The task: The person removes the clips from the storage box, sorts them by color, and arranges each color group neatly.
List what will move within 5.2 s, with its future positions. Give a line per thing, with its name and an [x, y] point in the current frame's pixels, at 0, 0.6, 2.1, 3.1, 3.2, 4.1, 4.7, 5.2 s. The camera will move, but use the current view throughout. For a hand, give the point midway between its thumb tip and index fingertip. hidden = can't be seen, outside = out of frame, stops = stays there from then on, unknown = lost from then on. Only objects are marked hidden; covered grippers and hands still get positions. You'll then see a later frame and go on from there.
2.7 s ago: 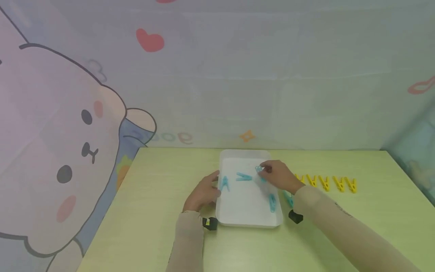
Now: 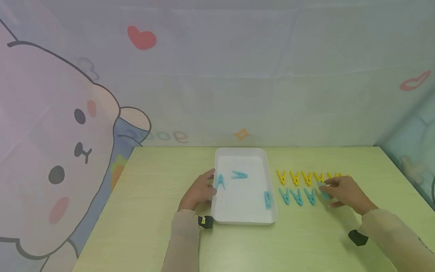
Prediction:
right hand: [314, 182] [315, 190] [315, 184] [284, 162] [278, 162] [244, 169] [237, 169] [235, 171]

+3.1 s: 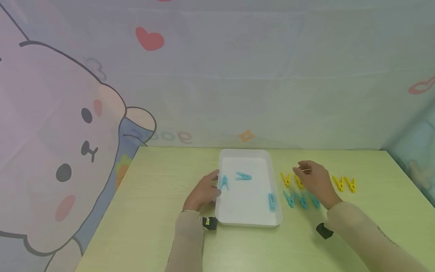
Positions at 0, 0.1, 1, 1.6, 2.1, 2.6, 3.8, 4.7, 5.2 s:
blue clothes clip: [243, 176] [243, 176] [243, 176] [243, 174] [242, 175] [243, 173] [269, 169] [307, 177] [329, 185]
right hand: [289, 165] [283, 164] [248, 171] [241, 170] [239, 172] [242, 171] [264, 166] [300, 173] [320, 180]

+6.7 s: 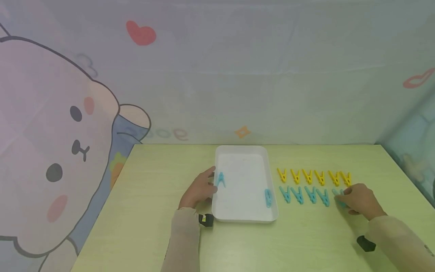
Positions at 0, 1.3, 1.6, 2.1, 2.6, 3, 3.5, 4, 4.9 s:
blue clothes clip: [268, 198] [268, 198] [268, 198] [266, 198] [266, 202] [263, 203] [258, 201] [256, 199] [258, 188]
right hand: [330, 193] [275, 172] [263, 181] [260, 190] [259, 192] [261, 198] [255, 198] [253, 197] [251, 181]

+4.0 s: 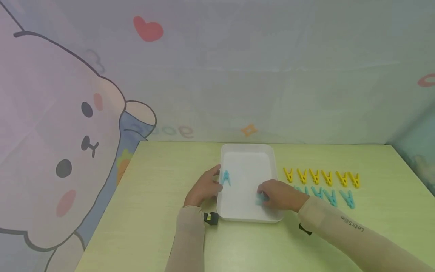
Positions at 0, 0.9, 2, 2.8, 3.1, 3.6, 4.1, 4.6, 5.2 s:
blue clothes clip: [262, 198] [265, 187] [306, 181] [340, 184] [353, 186] [360, 198] stops
right hand: [259, 196] [258, 180] [297, 173] [330, 176] [343, 178] [350, 188] [348, 190] [350, 186] [333, 171]

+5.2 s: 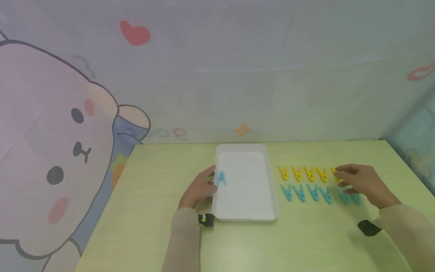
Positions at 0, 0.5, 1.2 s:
right hand: [326, 169] [285, 165] [241, 172]

